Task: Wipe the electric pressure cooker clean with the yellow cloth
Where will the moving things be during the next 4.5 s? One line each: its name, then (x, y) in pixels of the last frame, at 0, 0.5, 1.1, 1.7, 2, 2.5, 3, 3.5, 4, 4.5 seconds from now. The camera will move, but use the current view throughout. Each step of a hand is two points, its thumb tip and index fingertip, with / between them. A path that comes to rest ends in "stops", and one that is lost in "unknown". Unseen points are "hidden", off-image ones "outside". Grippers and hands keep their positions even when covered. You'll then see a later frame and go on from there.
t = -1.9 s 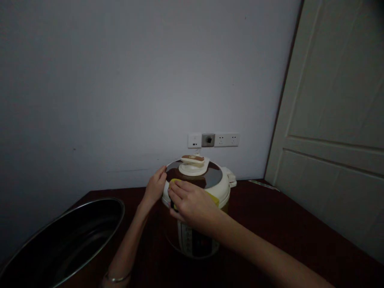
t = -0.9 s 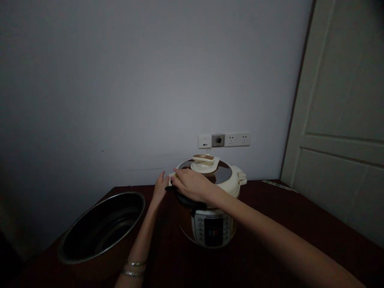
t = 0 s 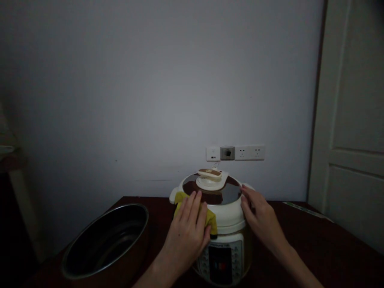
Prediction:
yellow cloth with black trim: (194, 210) (192, 200) (188, 190) (189, 189) (189, 188) (191, 174) (201, 169) (186, 176) (182, 182) (206, 214)
left hand: (207, 226)/(210, 203) (189, 195)/(193, 187) (191, 187)/(190, 184) (200, 188)/(193, 178) (203, 200)/(193, 182) (194, 175)/(198, 180) (201, 166)/(201, 164) (185, 177)/(186, 183) (187, 186)/(188, 181) (247, 270)/(222, 210)

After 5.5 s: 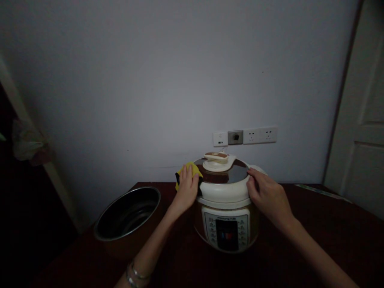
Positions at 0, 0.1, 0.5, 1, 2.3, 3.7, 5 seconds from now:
yellow cloth with black trim: (189, 174) (188, 174) (203, 182) (192, 167) (199, 158) (187, 172) (228, 180)
left hand: (198, 175)/(193, 166) (194, 172)/(189, 165) (224, 192)/(212, 173) (200, 164)/(202, 172) (205, 155)/(208, 160) (198, 169)/(199, 165) (248, 197)/(227, 172)
right hand: (250, 180)/(246, 172) (250, 179)/(247, 172) (250, 180)/(246, 172) (250, 180)/(246, 172) (252, 179)/(246, 172) (251, 180)/(246, 172) (258, 176)/(249, 172)

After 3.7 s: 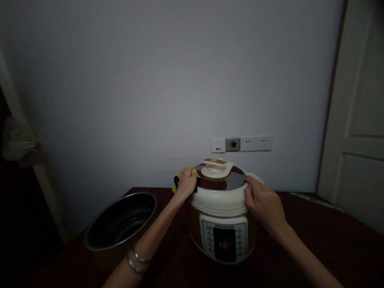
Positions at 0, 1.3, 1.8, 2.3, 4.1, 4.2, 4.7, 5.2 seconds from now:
yellow cloth with black trim: (185, 178) (226, 187) (213, 187) (194, 170) (192, 174) (195, 176) (211, 190) (211, 187)
left hand: (197, 175)/(198, 171) (245, 204)/(225, 179) (218, 200)/(216, 184) (196, 167)/(197, 169) (197, 175)/(194, 171) (198, 179)/(192, 172) (225, 199)/(213, 181) (186, 175)/(191, 175)
right hand: (248, 187)/(243, 179) (255, 183)/(246, 180) (255, 184)/(247, 180) (255, 185)/(247, 180) (252, 186)/(245, 179) (252, 186)/(244, 179) (252, 184)/(244, 179) (188, 211)/(189, 188)

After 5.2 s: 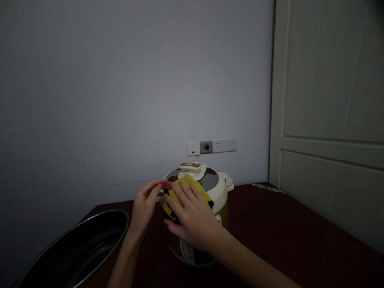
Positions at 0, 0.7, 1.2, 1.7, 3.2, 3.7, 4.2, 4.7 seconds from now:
yellow cloth with black trim: (188, 192) (218, 179) (210, 168) (225, 168) (209, 167) (207, 165) (205, 164) (208, 172)
left hand: (162, 184)/(167, 183) (157, 186)/(161, 186) (156, 186)/(160, 185) (156, 184)/(156, 177) (173, 185)/(175, 177) stops
right hand: (166, 223)/(165, 197) (217, 182)/(210, 174) (205, 169)/(204, 169) (222, 161)/(219, 162) (204, 171)/(198, 171) (201, 172)/(195, 170) (205, 166)/(200, 165) (207, 181)/(199, 179)

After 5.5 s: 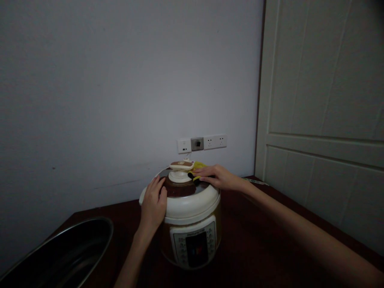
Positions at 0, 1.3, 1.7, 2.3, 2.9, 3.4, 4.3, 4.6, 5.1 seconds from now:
yellow cloth with black trim: (200, 170) (197, 171) (197, 167) (198, 162) (198, 173) (196, 173) (174, 181) (173, 180) (183, 180)
left hand: (163, 187)/(166, 179) (163, 187)/(166, 179) (163, 187)/(166, 179) (164, 187)/(166, 178) (163, 187)/(165, 178) (163, 188)/(165, 179) (160, 188)/(154, 177) stops

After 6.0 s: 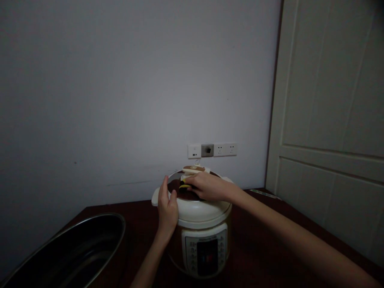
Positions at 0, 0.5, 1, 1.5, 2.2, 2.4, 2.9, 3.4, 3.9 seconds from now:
yellow cloth with black trim: (189, 182) (206, 184) (190, 182) (194, 184) (199, 182) (206, 184) (214, 187) (212, 183) (221, 190)
left hand: (173, 190)/(168, 176) (173, 190)/(169, 177) (173, 189)/(169, 176) (173, 189)/(170, 176) (173, 190)/(169, 177) (173, 190)/(169, 176) (174, 190)/(172, 176) (180, 191)/(179, 177) (220, 200)/(220, 181)
right hand: (189, 189)/(188, 191) (207, 188)/(202, 190) (189, 188)/(186, 189) (193, 189)/(189, 190) (198, 190)/(191, 189) (204, 193)/(194, 190) (211, 199)/(201, 188) (205, 195)/(197, 187) (227, 193)/(221, 171)

